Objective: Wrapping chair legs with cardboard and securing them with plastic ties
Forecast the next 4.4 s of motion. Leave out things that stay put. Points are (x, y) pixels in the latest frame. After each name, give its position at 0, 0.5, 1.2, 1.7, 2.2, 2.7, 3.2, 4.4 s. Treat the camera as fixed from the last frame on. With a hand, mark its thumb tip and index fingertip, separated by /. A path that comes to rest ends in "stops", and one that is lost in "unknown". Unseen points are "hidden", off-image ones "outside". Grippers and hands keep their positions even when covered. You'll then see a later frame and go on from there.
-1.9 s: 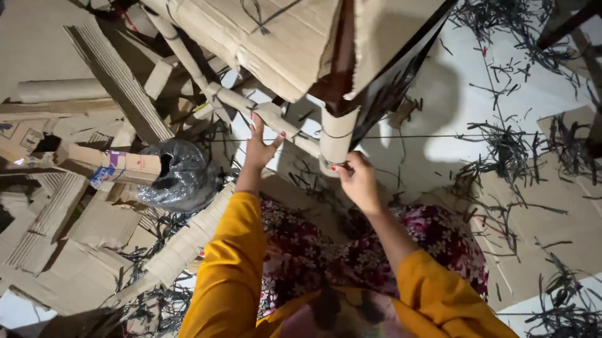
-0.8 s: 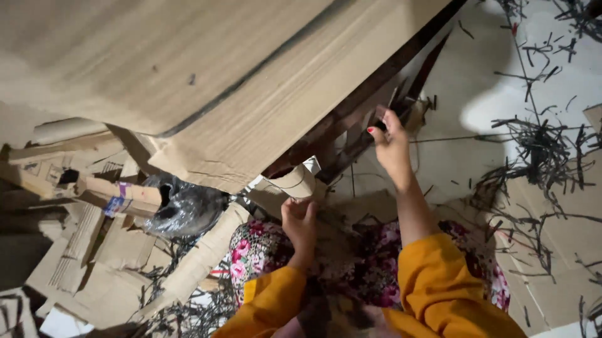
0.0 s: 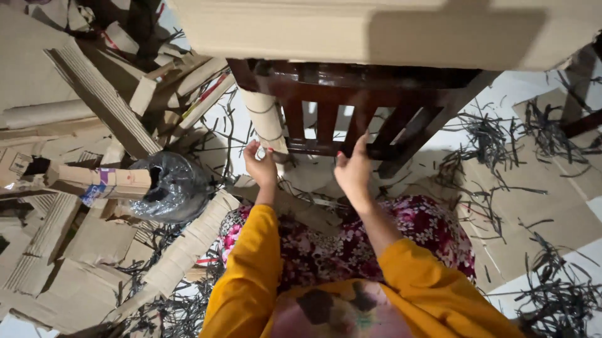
dark wooden chair partly wrapped in cardboard: (362, 80) (310, 89) (314, 122) stops
torn brown cardboard strip: (301, 208) (301, 208) (285, 194) (285, 190) (360, 223) (375, 188) (349, 171) (351, 137)
left hand: (271, 149)/(253, 143) (284, 171)/(271, 159) (282, 224)/(281, 215) (283, 224)/(287, 224) (328, 237)/(328, 233) (327, 189)/(328, 183) (314, 199)/(310, 180) (327, 187)/(316, 157)
right hand: (340, 154)/(365, 134) (286, 157)/(300, 119) (333, 226)/(324, 215) (336, 225)/(332, 220) (365, 223)/(359, 217) (371, 185)/(361, 170) (346, 165)/(345, 156) (355, 153)/(353, 159)

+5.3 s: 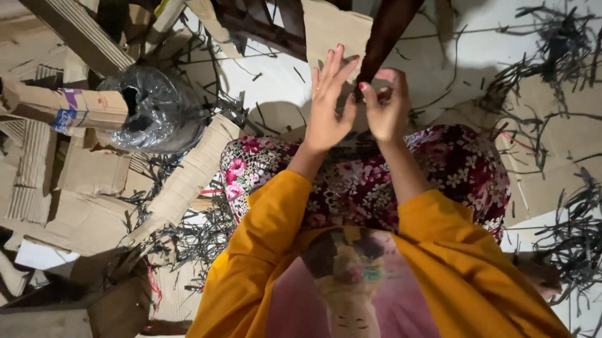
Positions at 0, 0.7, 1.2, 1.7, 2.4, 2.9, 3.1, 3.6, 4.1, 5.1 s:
torn brown cardboard strip: (336, 42) (335, 73) stops
black plastic tie: hidden hidden hidden hidden hidden (227, 128) (208, 112) (207, 113) (259, 87) (360, 116)
left hand: (348, 97)/(356, 62) (324, 90)/(335, 74) (333, 105)/(348, 91) (330, 179)/(330, 161) (241, 198)/(243, 188) (245, 206)/(241, 206) (249, 210)/(243, 206) (250, 208)/(242, 203) (243, 208)/(235, 204) (216, 196)/(209, 198)
right hand: (365, 82)/(378, 76) (398, 120)/(401, 135) (391, 119)/(394, 118) (352, 187)/(353, 181) (367, 170)/(371, 164) (266, 141)/(262, 140) (221, 130)/(213, 117) (218, 127)/(211, 127) (265, 130)/(276, 117) (375, 146)/(374, 139)

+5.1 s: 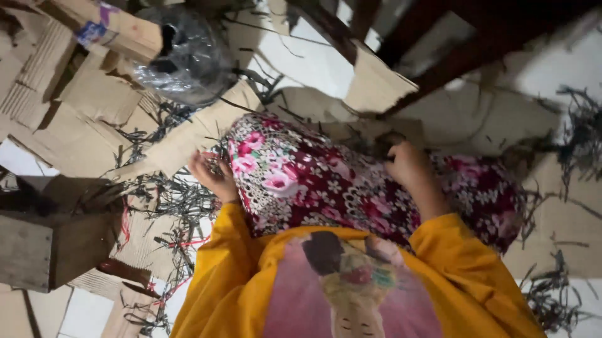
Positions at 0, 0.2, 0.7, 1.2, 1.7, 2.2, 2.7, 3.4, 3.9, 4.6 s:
black plastic tie: (384, 131) (393, 136) (386, 137) (395, 142) (410, 145) (404, 145) (388, 151) (454, 145) (424, 141) (448, 115)
left hand: (219, 157)/(211, 156) (300, 145)/(303, 128) (398, 155)/(395, 156) (402, 161)/(400, 157) (414, 161)/(415, 156) (409, 156)/(405, 152) (383, 137)/(381, 135) (334, 160)/(331, 157) (411, 122)/(385, 93) (454, 121)/(457, 110)
right hand: (388, 165)/(389, 158) (406, 163)/(406, 154) (394, 175)/(397, 172) (400, 184)/(402, 180) (409, 163)/(410, 157) (404, 157)/(409, 157) (412, 152)/(409, 148) (495, 133)/(494, 126) (448, 140)/(449, 138) (452, 136)/(443, 123)

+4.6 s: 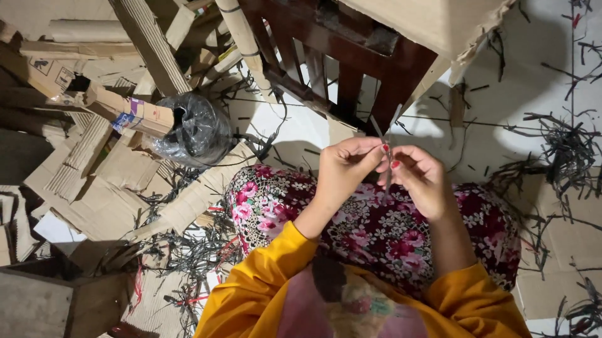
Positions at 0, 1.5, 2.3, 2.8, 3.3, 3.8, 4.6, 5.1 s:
torn brown cardboard strip: (342, 131) (369, 126) (392, 118) (389, 133) (388, 137) (335, 114) (265, 111) (265, 111)
black plastic tie: (387, 146) (407, 129) (434, 104) (440, 87) (416, 104) (401, 109) (398, 114) (341, 131)
left hand: (386, 148)/(387, 140) (371, 135)/(340, 98) (392, 120)/(368, 102) (377, 125)/(364, 115) (372, 133)/(353, 119) (364, 128)/(325, 97) (352, 103)/(348, 101) (323, 140)/(314, 138)
right hand: (395, 162)/(389, 153) (392, 131)/(395, 123) (456, 113)/(447, 107) (457, 80)/(449, 79) (426, 89)/(422, 95) (406, 89)/(394, 87) (409, 91)/(396, 83) (392, 127)/(390, 125)

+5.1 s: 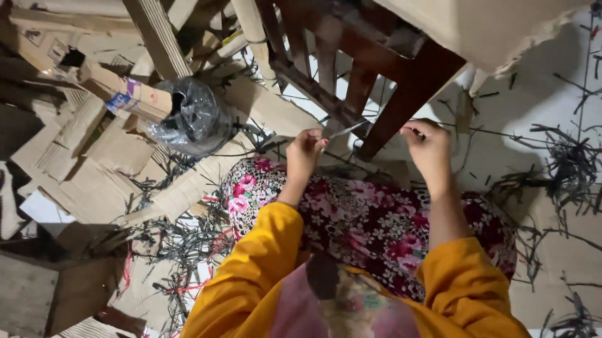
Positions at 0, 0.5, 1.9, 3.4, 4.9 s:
torn brown cardboard strip: (271, 108) (275, 113) (282, 169) (385, 122) (391, 148)
black plastic tie: (348, 130) (354, 123) (354, 123) hidden (375, 144)
left hand: (329, 137)/(319, 134) (309, 138)/(298, 141) (284, 173)/(267, 161) (391, 144)/(366, 137) (356, 152)/(365, 151)
right hand: (402, 130)/(401, 128) (393, 188)/(395, 188) (311, 192)/(312, 189) (433, 143)/(455, 128) (399, 151)/(396, 152)

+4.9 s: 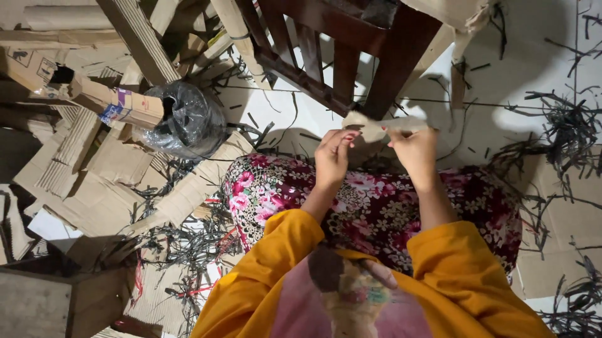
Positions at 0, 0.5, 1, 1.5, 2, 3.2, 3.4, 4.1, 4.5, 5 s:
torn brown cardboard strip: (381, 127) (386, 100) (381, 103) (375, 99) (385, 101) (381, 102) (385, 101) (384, 98) (384, 96) (382, 93)
black plastic tie: (369, 129) (376, 120) (381, 107) (402, 100) (390, 97) (395, 113) stops
left hand: (349, 137)/(357, 135) (356, 120)/(368, 116) (359, 108)/(366, 109) (295, 82)/(308, 86) (351, 107)/(358, 121) (387, 108)/(395, 112) (386, 108)/(392, 113) (390, 111)/(400, 110) (395, 113)/(401, 112) (396, 121)/(392, 112)
right hand: (392, 132)/(389, 133) (383, 120)/(410, 121) (387, 109)/(403, 121) (392, 103)/(413, 120) (401, 99)/(424, 120) (412, 107)/(404, 110) (411, 119)/(408, 122) (393, 118)/(393, 118) (397, 114)/(394, 115) (406, 107)/(395, 108)

